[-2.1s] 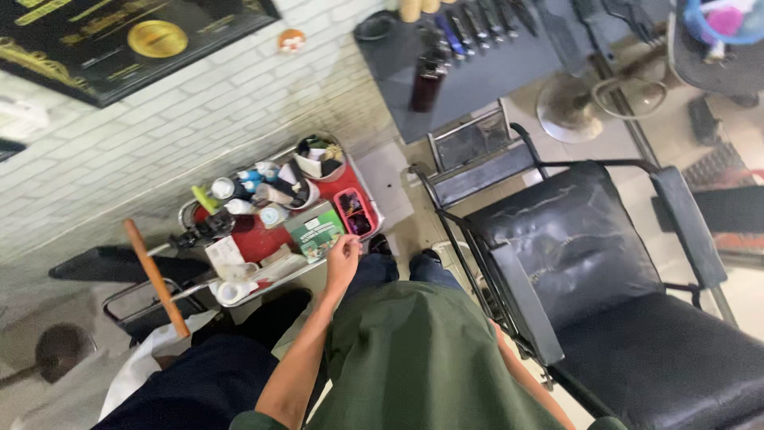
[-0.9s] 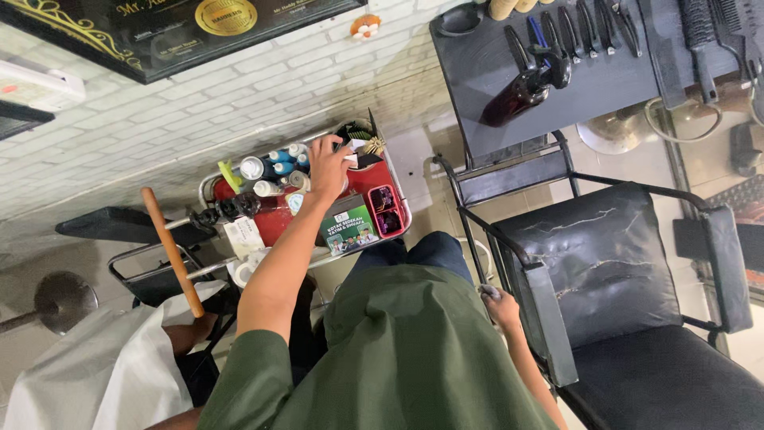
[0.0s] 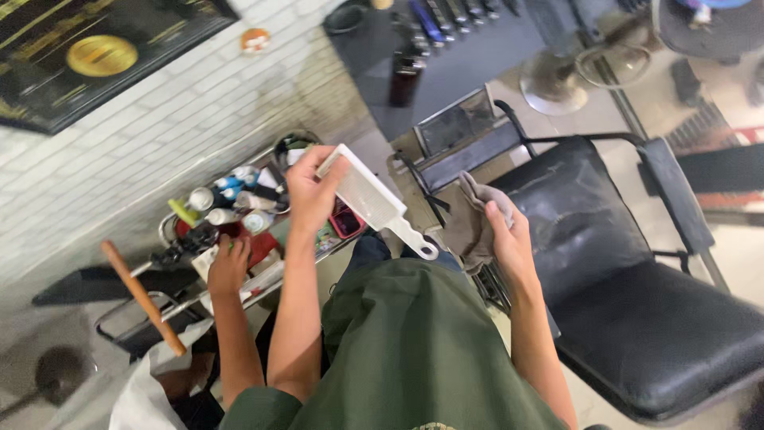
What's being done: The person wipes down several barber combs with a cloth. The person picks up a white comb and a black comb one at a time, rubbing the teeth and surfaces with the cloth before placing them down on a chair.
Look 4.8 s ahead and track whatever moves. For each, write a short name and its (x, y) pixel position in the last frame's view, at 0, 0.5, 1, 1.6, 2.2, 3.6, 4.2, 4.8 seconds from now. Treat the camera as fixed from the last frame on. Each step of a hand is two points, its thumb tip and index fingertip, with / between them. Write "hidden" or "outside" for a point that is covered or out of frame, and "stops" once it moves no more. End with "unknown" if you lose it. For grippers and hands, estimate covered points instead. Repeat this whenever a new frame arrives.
white flat comb: (374, 201) (499, 195) (543, 197) (550, 213) (542, 202) (542, 159) (515, 184) (472, 208)
grey cloth: (475, 221) (519, 265) (527, 279) (517, 317) (590, 326) (567, 274) (560, 209) (505, 203)
left hand: (346, 160)/(343, 155) (509, 150)/(501, 148) (554, 175)/(579, 177) (556, 188)/(584, 187) (530, 171)/(578, 170) (518, 121)/(580, 126) (518, 169)/(529, 156) (463, 187)/(493, 187)
right hand: (488, 204)/(478, 193) (510, 257)/(518, 229) (529, 265)/(540, 241) (565, 288)/(529, 271) (633, 312)/(593, 285) (569, 297)/(569, 281) (551, 237)/(565, 220) (498, 222)/(504, 207)

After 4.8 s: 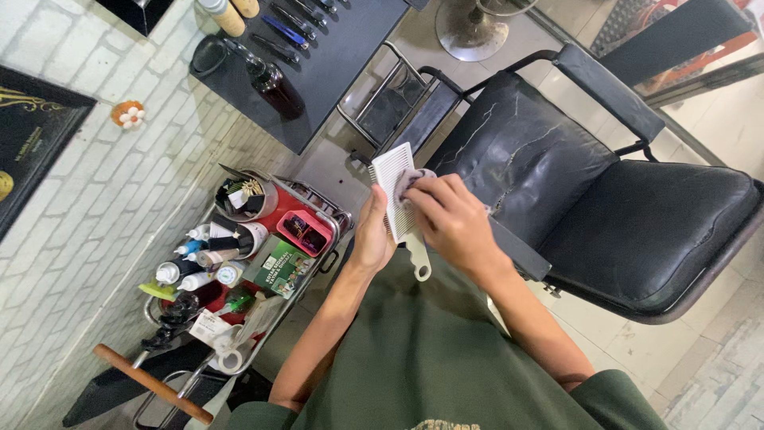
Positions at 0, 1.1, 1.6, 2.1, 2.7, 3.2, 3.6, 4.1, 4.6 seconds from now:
white flat comb: (395, 198) (398, 233) (399, 238) (378, 187) (304, 270) (262, 325) (246, 349) (237, 368) (245, 345)
grey cloth: (412, 186) (420, 168) (416, 179) (389, 198) (315, 265) (270, 311) (260, 335) (243, 364) (241, 380)
left hand: (372, 186)/(406, 169) (379, 201)/(410, 200) (379, 200)/(418, 204) (350, 196)/(391, 177) (270, 286)/(295, 240) (231, 354)/(246, 299) (220, 379)/(234, 320) (214, 402)/(221, 343) (235, 377)/(249, 326)
right hand: (416, 206)/(410, 191) (414, 201)/(408, 184) (407, 213)/(404, 194) (384, 231)/(379, 216) (333, 286)/(313, 285) (296, 327)/(274, 329) (290, 350)/(269, 356) (274, 375)/(255, 385) (271, 391)/(245, 401)

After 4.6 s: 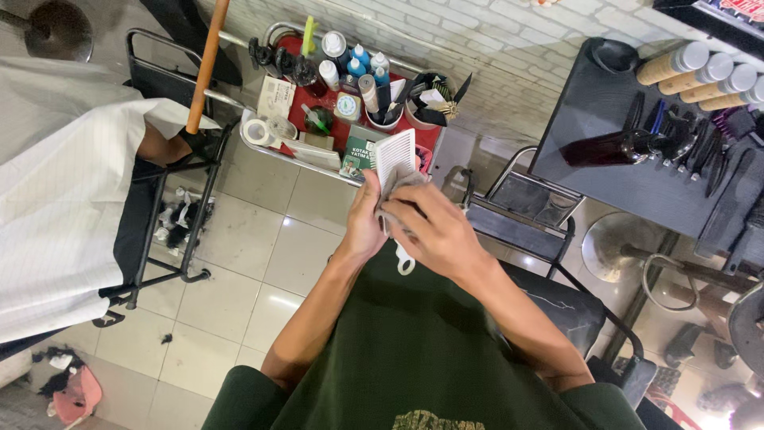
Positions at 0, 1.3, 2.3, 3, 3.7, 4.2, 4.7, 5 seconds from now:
white flat comb: (396, 167) (409, 223) (434, 177) (518, 223) (597, 319) (513, 354) (507, 346) (507, 345)
grey cloth: (400, 191) (441, 164) (477, 273) (531, 324) (552, 355) (486, 348) (479, 342) (477, 342)
left hand: (365, 171)/(410, 163) (398, 181)/(427, 178) (425, 148)/(457, 141) (559, 204)/(558, 203) (577, 259)/(578, 266) (508, 265)/(505, 269) (489, 257)/(484, 261) (485, 257)/(480, 259)
right hand: (394, 224)/(389, 207) (427, 189)/(430, 171) (458, 251)/(455, 245) (564, 299)/(533, 287) (583, 361)/(575, 352) (508, 357)/(504, 350) (501, 344)/(492, 343) (491, 341)/(485, 335)

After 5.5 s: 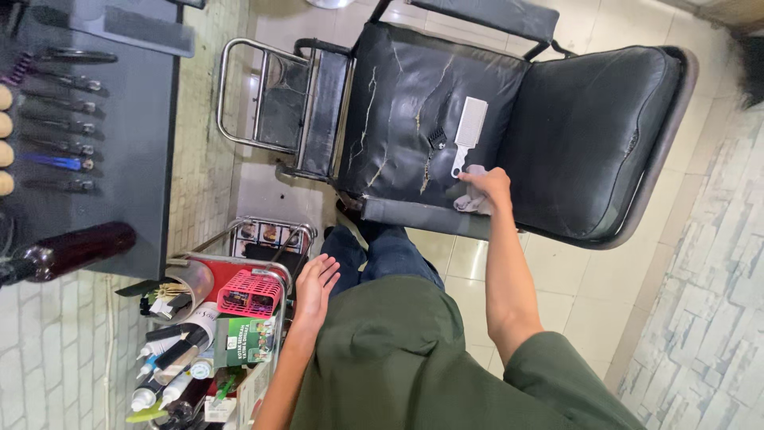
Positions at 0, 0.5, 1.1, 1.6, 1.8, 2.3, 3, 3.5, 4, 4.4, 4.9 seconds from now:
black comb: hidden hidden (141, 370) (140, 350) (130, 368) (168, 397) (284, 389) (324, 405) (294, 382) (258, 359) (287, 370)
grey cloth: (473, 195) (391, 234) (317, 302) (338, 305) (339, 306) (272, 349) (299, 417) (350, 387) (338, 393) (339, 396) (332, 385)
left hand: (318, 263)/(325, 255) (282, 288)/(289, 278) (153, 378)/(141, 375) (156, 343)/(143, 343) (121, 367)/(112, 367) (139, 394)/(137, 384) (265, 369)/(263, 355) (300, 373)/(297, 358) (254, 349)/(246, 338) (202, 337)/(196, 327) (258, 339)/(251, 331)
right hand: (462, 177)/(485, 185) (401, 222)/(389, 206) (312, 290)/(304, 279) (338, 293)/(332, 280) (341, 294)/(334, 280) (273, 351)/(269, 316) (304, 422)/(279, 417) (335, 396)/(335, 374) (325, 402)/(324, 377) (330, 405)/(329, 379) (313, 395)/(316, 367)

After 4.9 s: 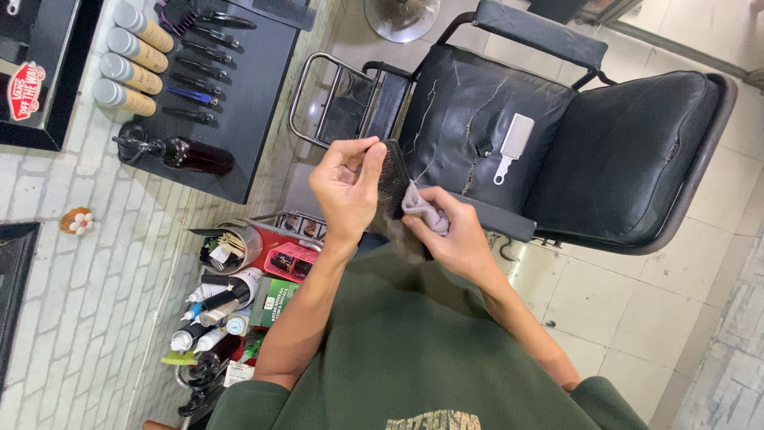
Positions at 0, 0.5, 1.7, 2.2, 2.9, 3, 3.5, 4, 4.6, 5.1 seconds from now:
black comb: (393, 185) (380, 170) (484, 179) (524, 203) (550, 219) (555, 223) (591, 180) (561, 193) (545, 213) (574, 173)
grey cloth: (421, 215) (431, 238) (521, 208) (549, 205) (575, 196) (582, 190) (637, 164) (615, 184) (658, 157) (570, 201)
left hand: (379, 150)/(374, 143) (348, 130)/(343, 126) (483, 153)/(480, 148) (519, 158)/(517, 152) (559, 171)/(560, 167) (561, 178)/(563, 173) (578, 220)/(562, 172) (524, 229)/(534, 215) (513, 242)/(512, 243) (526, 230)/(526, 196)
right hand: (406, 219)/(410, 199) (425, 239)/(430, 218) (503, 243)/(528, 196) (536, 218)/(544, 194) (558, 207)/(564, 190) (565, 200)/(571, 184) (641, 162)/(643, 155) (609, 183)/(609, 169) (678, 149)/(675, 143) (562, 226)/(554, 203)

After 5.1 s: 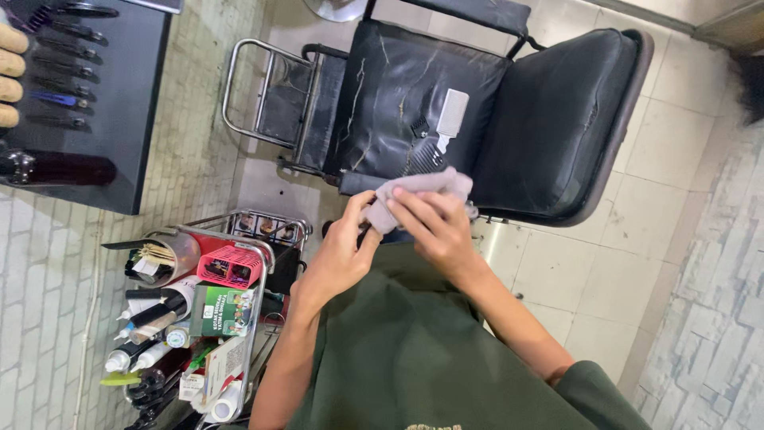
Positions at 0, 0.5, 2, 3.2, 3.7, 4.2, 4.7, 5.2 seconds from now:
black comb: (418, 165) (391, 186) (338, 149) (400, 97) (463, 72) (462, 104) (459, 104) (455, 108)
grey cloth: (415, 195) (442, 158) (373, 95) (407, 187) (460, 163) (462, 167) (454, 166) (463, 168)
left hand: (378, 228)/(375, 193) (372, 224)/(367, 189) (307, 185)/(323, 170) (391, 140)/(391, 114) (458, 126)/(442, 101) (396, 193)/(393, 186) (374, 212)/(369, 206) (358, 224)/(355, 217)
right hand: (416, 220)/(394, 199) (451, 184)/(430, 159) (388, 129)/(369, 91) (402, 172)/(405, 162) (456, 144)/(453, 143) (456, 141)/(454, 144) (453, 137)/(454, 146) (459, 144)/(469, 158)

